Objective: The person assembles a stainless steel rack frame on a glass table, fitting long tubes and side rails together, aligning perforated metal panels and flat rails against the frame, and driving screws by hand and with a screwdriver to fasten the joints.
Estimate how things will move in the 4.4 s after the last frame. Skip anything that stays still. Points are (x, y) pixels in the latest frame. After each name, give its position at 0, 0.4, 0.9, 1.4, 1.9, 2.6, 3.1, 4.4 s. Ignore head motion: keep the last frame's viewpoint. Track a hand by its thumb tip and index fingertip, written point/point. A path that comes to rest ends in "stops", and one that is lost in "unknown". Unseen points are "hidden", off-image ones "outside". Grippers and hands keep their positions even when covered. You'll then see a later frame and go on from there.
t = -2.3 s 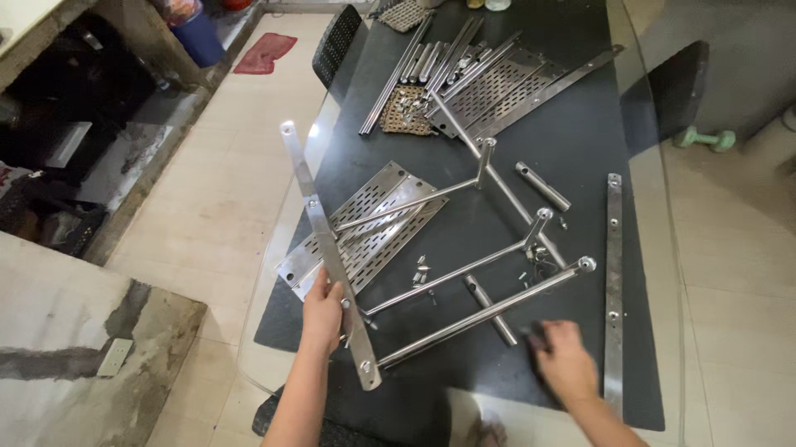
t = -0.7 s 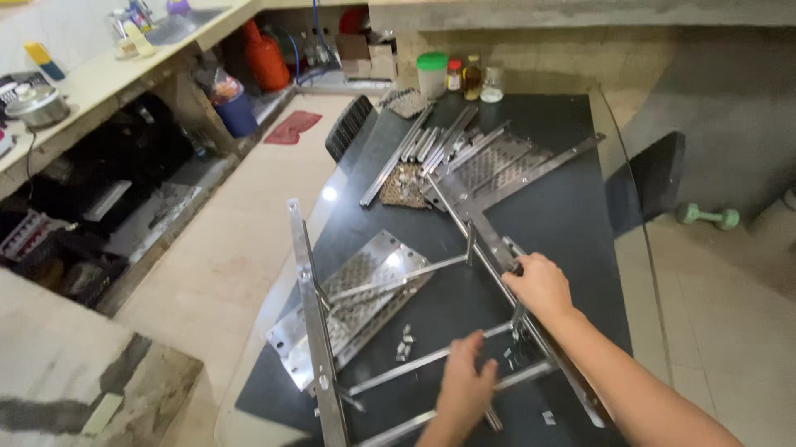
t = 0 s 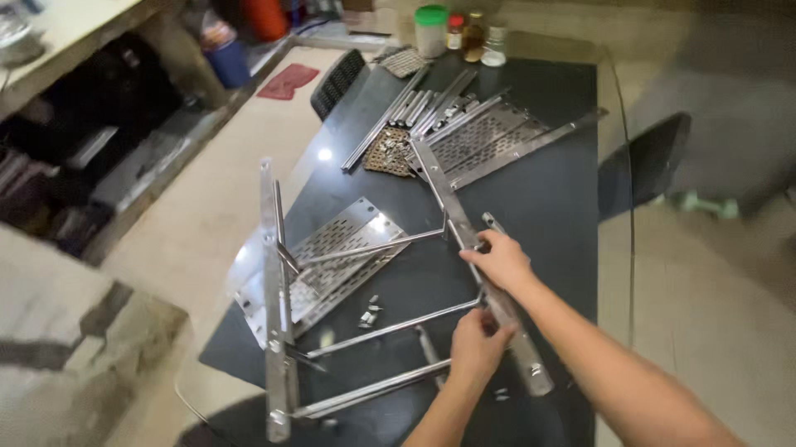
flat steel rail with holes: (473, 252) (491, 253) (494, 253) (525, 183) (501, 193) (477, 202) (474, 221) (482, 222)
black-handled screwdriver: (481, 245) (554, 269) (546, 287) (566, 297) stops
left hand: (512, 329)/(494, 323) (520, 322)/(511, 314) (515, 321)/(510, 313) (416, 309)/(416, 291) (414, 251)/(387, 227) (528, 318)/(514, 316) (529, 313)/(516, 310) (501, 319)/(495, 315)
right hand: (464, 255)/(480, 238) (557, 285)/(556, 258) (555, 303)/(549, 274) (567, 185)/(559, 130) (520, 247)/(522, 238) (483, 249)/(476, 241) (484, 251)/(480, 237) (515, 365)/(510, 348)

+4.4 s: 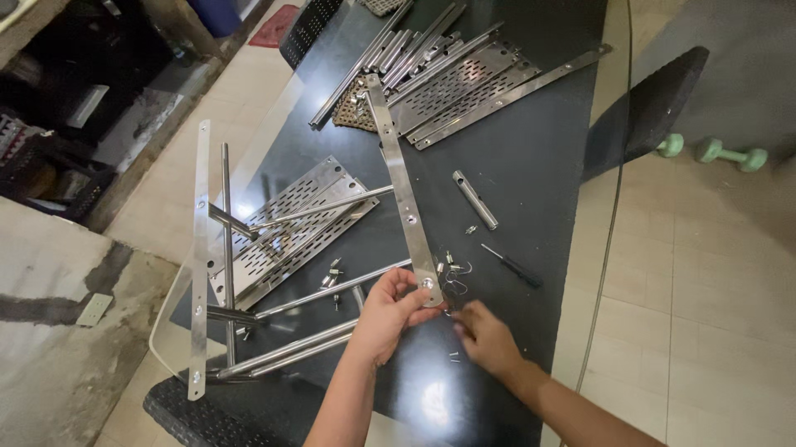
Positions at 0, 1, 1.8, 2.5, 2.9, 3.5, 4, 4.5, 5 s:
steel rack frame of tubes and rail: (305, 261) (325, 279) (322, 286) (301, 289) (298, 286) (292, 282) (281, 281) (288, 282) (294, 279)
flat steel rail with holes: (402, 186) (426, 206) (426, 207) (413, 213) (410, 212) (403, 210) (382, 219) (402, 224) (408, 219)
short steel tube: (361, 300) (361, 300) (361, 300) hidden hidden hidden (419, 299) (414, 312) (414, 312)
left hand: (427, 290)/(423, 285) (453, 315)/(447, 306) (468, 312)/(459, 297) (420, 284)/(418, 269) (410, 270)/(410, 255) (412, 297)/(410, 275) (384, 316)/(383, 299) (408, 324)/(405, 310) (416, 318)/(412, 303)
right hand: (454, 332)/(452, 316) (493, 309)/(484, 298) (468, 304)/(460, 296) (459, 320)/(456, 316) (434, 297)/(438, 288) (411, 326)/(406, 317) (441, 302)/(432, 298) (450, 291)/(444, 284) (443, 248)/(438, 245)

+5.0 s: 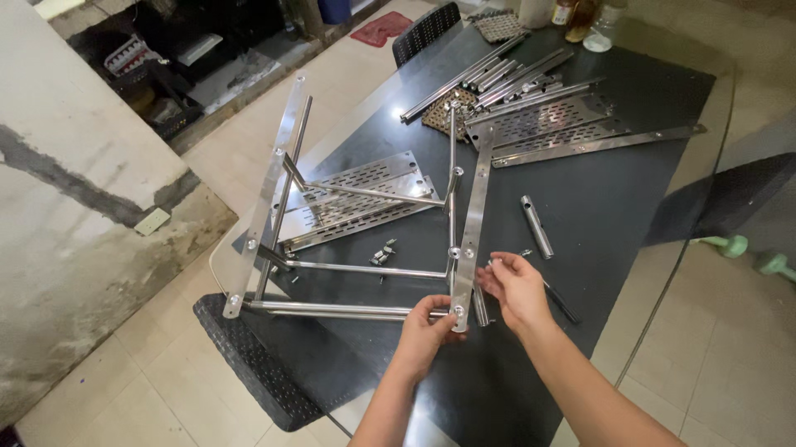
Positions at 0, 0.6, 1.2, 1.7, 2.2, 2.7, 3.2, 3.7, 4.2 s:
flat steel rail with holes: (474, 223) (458, 204) (456, 218) (449, 216) (452, 210) (450, 212) (445, 209) (443, 202) (447, 213)
small steel screw: (490, 263) (477, 249) (472, 257) (485, 279) (472, 308) (460, 304) (453, 305) (449, 306) (456, 306)
left hand: (455, 315)/(454, 302) (461, 320)/(455, 306) (460, 321)/(456, 303) (454, 323)/(449, 300) (462, 321)/(455, 288) (452, 322)/(454, 288) (451, 322)/(451, 285) (458, 319)/(456, 283) (462, 320)/(460, 293)
right hand: (497, 261)/(493, 256) (483, 248)/(479, 243) (478, 257)/(473, 253) (487, 276)/(481, 272) (477, 306)/(477, 306) (459, 303)/(466, 301) stops

